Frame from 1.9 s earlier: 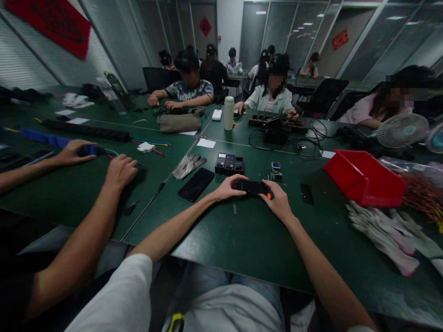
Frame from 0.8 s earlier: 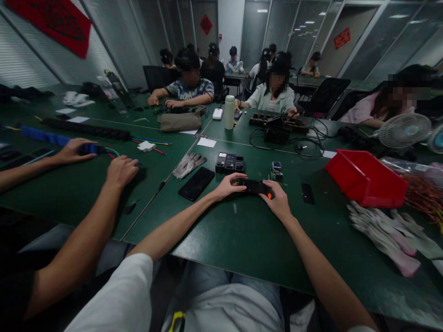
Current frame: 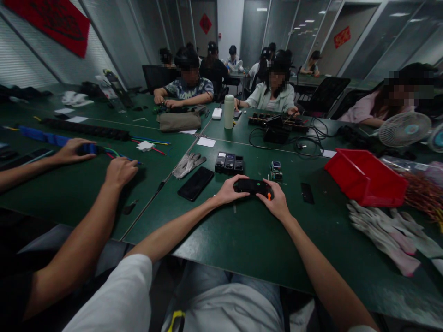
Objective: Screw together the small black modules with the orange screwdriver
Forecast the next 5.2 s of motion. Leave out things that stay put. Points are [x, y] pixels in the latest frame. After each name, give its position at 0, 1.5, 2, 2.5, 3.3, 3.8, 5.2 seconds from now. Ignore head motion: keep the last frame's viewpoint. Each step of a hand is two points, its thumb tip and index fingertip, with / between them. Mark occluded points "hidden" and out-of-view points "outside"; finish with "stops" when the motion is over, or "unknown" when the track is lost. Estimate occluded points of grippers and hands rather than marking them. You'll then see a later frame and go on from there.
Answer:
small black module with a label: [252, 186] [253, 190] [251, 192] [246, 190] [241, 184] [238, 182] [239, 187]
orange and black screwdriver: [269, 196] [269, 196] [269, 196] [269, 195] [270, 183] [270, 183] [270, 186]
left hand: [250, 194]/[250, 179] [248, 187]/[252, 183] [247, 186]/[250, 186] [244, 183]/[251, 179] [243, 179]/[242, 168] [242, 180]/[239, 170] [245, 187]/[246, 176]
right hand: [259, 194]/[263, 180] [259, 196]/[262, 180] [261, 194]/[259, 180] [263, 193]/[265, 179] [273, 184]/[272, 182] [270, 187]/[271, 182] [274, 187]/[274, 187]

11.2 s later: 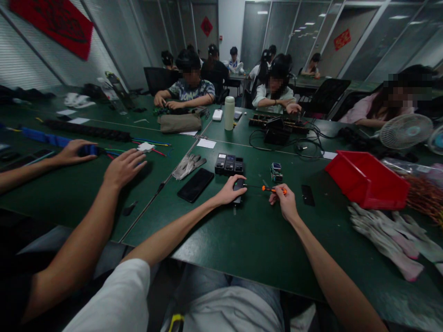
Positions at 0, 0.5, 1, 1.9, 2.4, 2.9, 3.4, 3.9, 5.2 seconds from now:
small black module with a label: [239, 190] [237, 189] [237, 189] [237, 190] [238, 190] [238, 190] [238, 190] [237, 188] [252, 191]
left hand: [246, 189]/[246, 180] [244, 188]/[245, 180] [242, 187]/[245, 180] [242, 188]/[245, 181] [243, 188]/[246, 181] [243, 188]/[246, 181] [243, 188]/[245, 181] [238, 180]/[240, 175] [251, 204]/[251, 191]
right hand: [277, 188]/[275, 191] [275, 189]/[275, 187] [274, 189]/[273, 191] [274, 191]/[275, 187] [275, 189]/[275, 189] [274, 190]/[275, 188] [274, 189]/[273, 191] [274, 190]/[276, 189] [267, 191]/[267, 183]

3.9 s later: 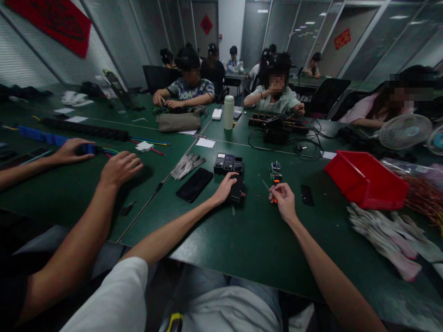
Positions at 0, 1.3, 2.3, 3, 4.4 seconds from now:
small black module with a label: [236, 188] [251, 192] [249, 199] [245, 201] [234, 189]
orange and black screwdriver: [275, 189] [269, 190] [266, 188] [262, 188] [264, 195]
left hand: [237, 180]/[239, 174] [250, 204]/[250, 191] [250, 191]/[255, 183] [251, 202]/[255, 183] [239, 183]/[241, 174]
right hand: [273, 190]/[275, 189] [266, 191]/[266, 183] [263, 192]/[261, 190] [258, 195]/[259, 197] [264, 199]/[262, 193]

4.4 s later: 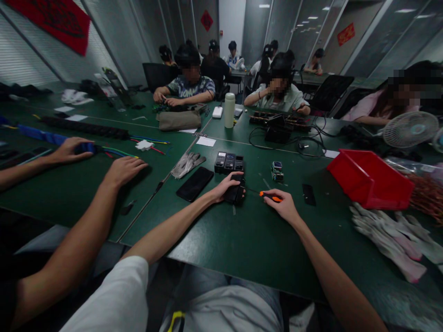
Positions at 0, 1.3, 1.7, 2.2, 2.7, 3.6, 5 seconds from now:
left hand: [240, 183]/[242, 173] [247, 194]/[244, 176] stops
right hand: [265, 199]/[263, 193] [269, 198]/[268, 195] [270, 196]/[272, 192] [270, 193]/[269, 195] [274, 192]/[276, 188] [275, 193]/[277, 189] [275, 191]/[276, 193]

